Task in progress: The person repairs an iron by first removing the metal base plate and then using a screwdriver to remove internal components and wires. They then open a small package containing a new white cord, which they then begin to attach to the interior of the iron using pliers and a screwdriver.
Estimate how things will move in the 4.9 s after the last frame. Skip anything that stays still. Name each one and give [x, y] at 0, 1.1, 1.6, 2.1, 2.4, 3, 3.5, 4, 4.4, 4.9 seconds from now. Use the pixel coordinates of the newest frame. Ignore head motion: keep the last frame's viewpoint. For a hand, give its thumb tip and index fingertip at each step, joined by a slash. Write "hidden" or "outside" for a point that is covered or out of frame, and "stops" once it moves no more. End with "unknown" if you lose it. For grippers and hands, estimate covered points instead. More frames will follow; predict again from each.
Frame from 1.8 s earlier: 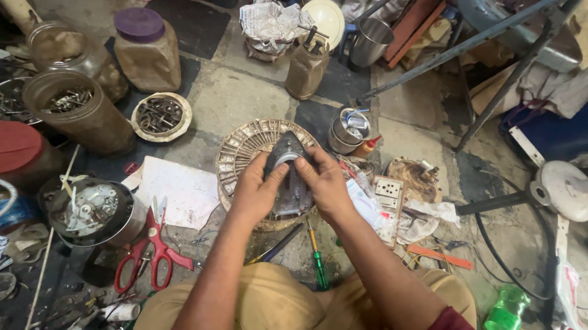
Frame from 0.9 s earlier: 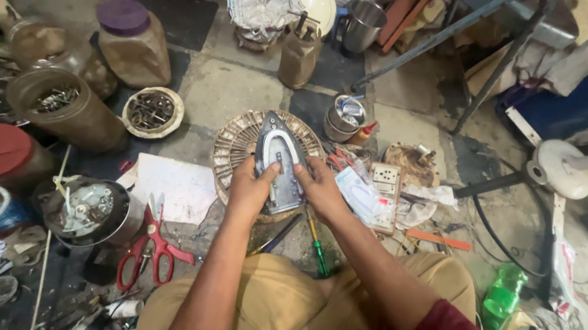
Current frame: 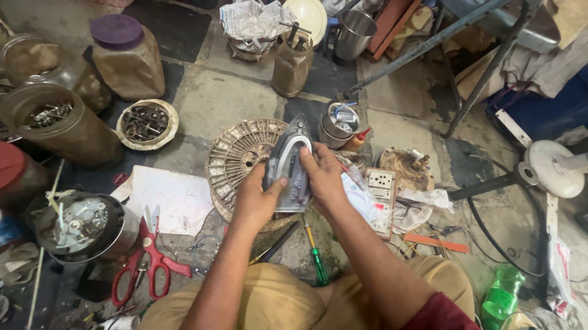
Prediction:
metal iron base plate with heating element: [291, 167] [285, 157] [292, 158] [295, 159] [284, 164] [281, 170] [288, 172] [287, 186] [292, 185] [287, 186]
left hand: [285, 180]/[278, 173] [278, 166]/[266, 161] [285, 170]/[274, 164] [291, 174]/[276, 169] [281, 169]/[269, 171] [274, 165]/[268, 154] [286, 172]/[277, 166] [277, 169]/[274, 159] [285, 175]/[282, 159] [278, 163]/[271, 157]
right hand: [304, 150]/[299, 145] [292, 172]/[288, 166] [302, 166]/[296, 161] [307, 165]/[304, 156] [298, 185]/[300, 165] [305, 176]/[309, 162] [304, 174]/[305, 167] [293, 171]/[293, 172] [296, 149]/[289, 153] [291, 154]/[287, 159]

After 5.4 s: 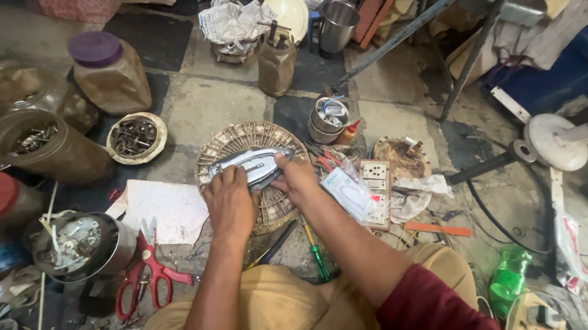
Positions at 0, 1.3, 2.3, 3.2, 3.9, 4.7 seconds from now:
green-handled screwdriver: [316, 252] [316, 252] [316, 252] [319, 238] [270, 201] [249, 190]
left hand: [259, 191]/[243, 166] [320, 271]/[312, 266] [270, 267]/[267, 257] [326, 267]/[330, 257] [265, 216]/[254, 205] [252, 206]/[238, 193]
right hand: [278, 156]/[277, 158] outside [391, 206]/[385, 196] [385, 214]/[382, 208] [335, 162]/[334, 156] [327, 167]/[336, 161]

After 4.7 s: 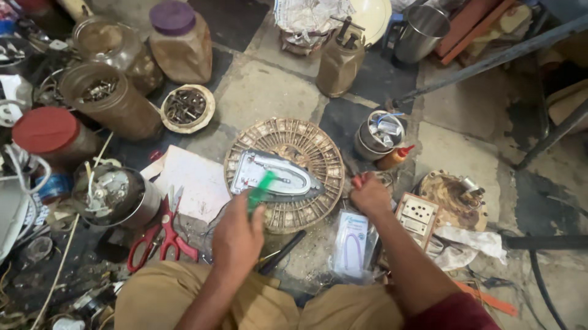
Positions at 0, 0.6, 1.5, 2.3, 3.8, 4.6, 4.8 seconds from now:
green-handled screwdriver: [258, 194] [247, 199] [252, 203] [270, 209] [291, 196] [311, 202] [300, 193]
red-handled combination pliers: [356, 179] [339, 201] [325, 205] [313, 205] [373, 212] [347, 196] [357, 202]
left hand: [260, 209]/[249, 193] [252, 210]/[262, 214] [259, 213]/[257, 217] [273, 212]/[276, 221] [288, 205]/[277, 194] [291, 220]/[290, 188] [285, 207]/[278, 185]
right hand: [355, 184]/[366, 180] [329, 212]/[333, 208] [322, 223]/[327, 210] [313, 217]/[325, 200] [357, 230]/[371, 213] [337, 222]/[359, 179] [343, 228]/[368, 185]

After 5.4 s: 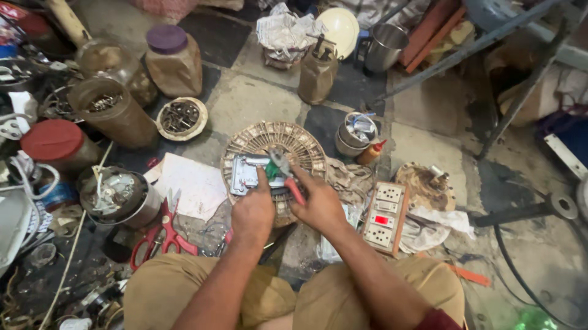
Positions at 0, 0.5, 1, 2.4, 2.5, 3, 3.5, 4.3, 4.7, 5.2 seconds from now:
green-handled screwdriver: [271, 171] [266, 171] [248, 170] [255, 167] [255, 167] [252, 168] [241, 199] [247, 199] [229, 192] [269, 195]
red-handled combination pliers: [288, 178] [285, 182] [297, 172] [279, 172] [271, 167] [285, 177] [323, 194] [269, 203] [317, 187] [307, 196]
left hand: [263, 196]/[255, 167] [259, 196]/[251, 166] [247, 191]/[234, 172] [260, 203]/[243, 171] [260, 202]/[241, 171] [254, 198]/[239, 170] [245, 215]/[238, 203] [251, 214]/[247, 206] [235, 206]/[231, 198] [271, 217]/[260, 196]
right hand: [298, 203]/[296, 159] [295, 212]/[291, 171] [299, 201]/[305, 155] [286, 201]/[286, 156] [278, 199]/[278, 154] [286, 203]/[288, 163] [318, 221]/[329, 189] [285, 226]/[270, 189] [317, 217]/[322, 173] [311, 225]/[314, 184]

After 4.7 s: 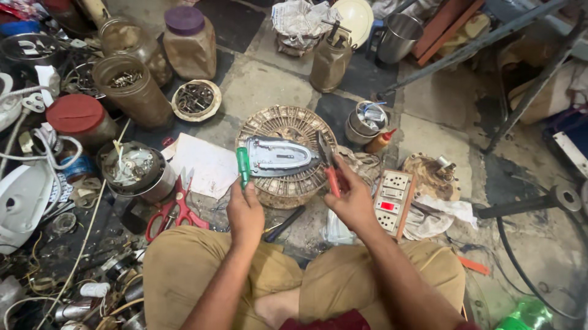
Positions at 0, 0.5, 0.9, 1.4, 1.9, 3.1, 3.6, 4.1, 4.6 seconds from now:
green-handled screwdriver: [243, 170] [282, 175] [289, 173] [294, 158] [300, 159] [305, 156] [294, 148] [292, 148] [292, 152]
red-handled combination pliers: [329, 168] [320, 176] [326, 174] [340, 163] [335, 152] [333, 163] [358, 167] [336, 167] [328, 151]
left hand: [250, 184]/[245, 175] [283, 196]/[273, 176] [288, 194]/[280, 174] [293, 175]/[283, 158] [295, 178]/[289, 162] [285, 176]/[291, 155] [281, 160]/[282, 145] [284, 158]/[279, 150] [279, 164]/[277, 157]
right hand: [329, 196]/[335, 155] [322, 204]/[327, 164] [328, 203]/[331, 161] [338, 190]/[348, 149] [332, 180]/[341, 140] [328, 185]/[333, 144] [351, 192]/[365, 160] [337, 191]/[346, 155] [323, 181]/[329, 144]

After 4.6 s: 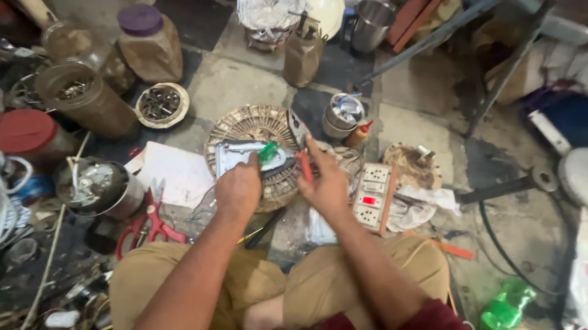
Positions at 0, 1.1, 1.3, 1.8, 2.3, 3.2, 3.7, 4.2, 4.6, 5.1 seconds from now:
green-handled screwdriver: [266, 154] [229, 143] [226, 151] [231, 155] [224, 156] [229, 180] [230, 183] [229, 180] [231, 182] [318, 212]
red-handled combination pliers: [301, 151] [293, 149] [280, 152] [264, 156] [265, 145] [280, 170] [264, 180] [281, 171] [262, 192] [323, 238]
left hand: [253, 167]/[251, 161] [230, 158]/[223, 151] [224, 166]/[216, 157] [223, 170]/[219, 165] [217, 174]/[214, 166] [228, 201]/[218, 186] [229, 206]/[220, 194] [228, 202]/[218, 186] [228, 203]/[219, 189] [310, 223]/[304, 209]
right hand: [299, 183]/[302, 143] [297, 176]/[300, 135] [286, 179]/[287, 137] [270, 174]/[264, 132] [274, 170]/[271, 124] [285, 198]/[287, 155] [274, 206]/[265, 165] [288, 197]/[289, 154] [275, 214]/[269, 171] [313, 218]/[310, 220]

